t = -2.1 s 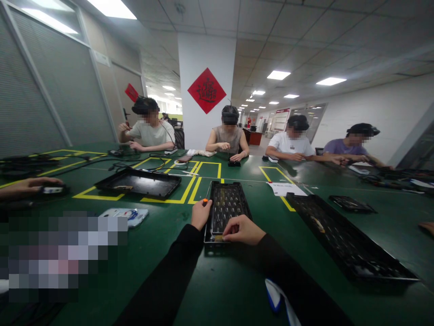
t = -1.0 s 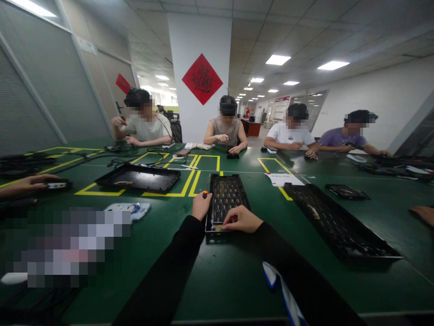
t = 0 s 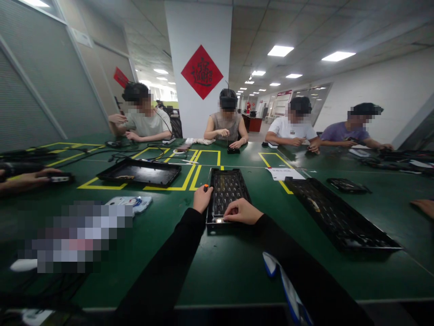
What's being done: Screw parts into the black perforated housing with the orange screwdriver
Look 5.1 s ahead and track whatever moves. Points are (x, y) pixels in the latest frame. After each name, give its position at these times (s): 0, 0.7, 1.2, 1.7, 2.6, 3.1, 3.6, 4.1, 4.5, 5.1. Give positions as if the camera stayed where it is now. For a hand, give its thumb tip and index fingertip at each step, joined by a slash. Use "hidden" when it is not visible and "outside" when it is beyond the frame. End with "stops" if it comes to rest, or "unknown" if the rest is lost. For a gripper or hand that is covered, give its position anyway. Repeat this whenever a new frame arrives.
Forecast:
left hand: (212, 187)/(210, 193) (211, 187)/(210, 193) (212, 187)/(210, 194) (212, 187)/(210, 191) (210, 185)/(210, 183) (210, 187)/(209, 185) (208, 186)/(210, 181) (208, 186)/(204, 178) (207, 185)/(202, 179) (208, 187)/(206, 183)

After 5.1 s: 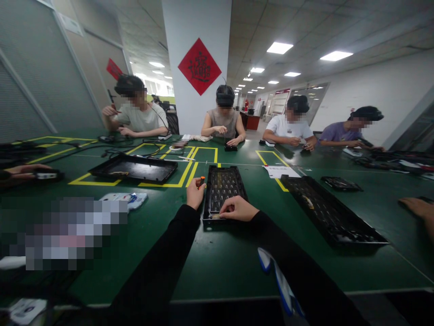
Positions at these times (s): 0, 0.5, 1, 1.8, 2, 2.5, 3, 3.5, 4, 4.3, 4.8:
orange screwdriver: (202, 179) (202, 178) (205, 183) (204, 184) (204, 183) (204, 185) (203, 185) (196, 182) (194, 181) (197, 181) (193, 184)
left hand: (205, 184)/(203, 179) (204, 183)/(200, 180) (209, 186)/(205, 190) (209, 186)/(205, 190) (208, 186)/(205, 190) (207, 188)/(207, 190) (208, 186)/(205, 193) (203, 182)/(202, 188) stops

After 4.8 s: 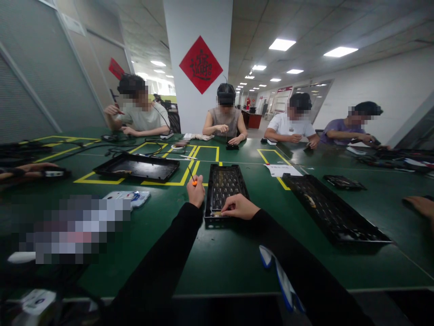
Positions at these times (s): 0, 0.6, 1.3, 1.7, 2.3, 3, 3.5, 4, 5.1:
orange screwdriver: (195, 182) (197, 184) (193, 184) (193, 180) (196, 177) (203, 179) stops
left hand: (201, 177)/(201, 184) (192, 177)/(198, 177) (199, 176)/(202, 177) (200, 176)/(201, 182) (203, 177)/(203, 187) (208, 180)/(206, 191) stops

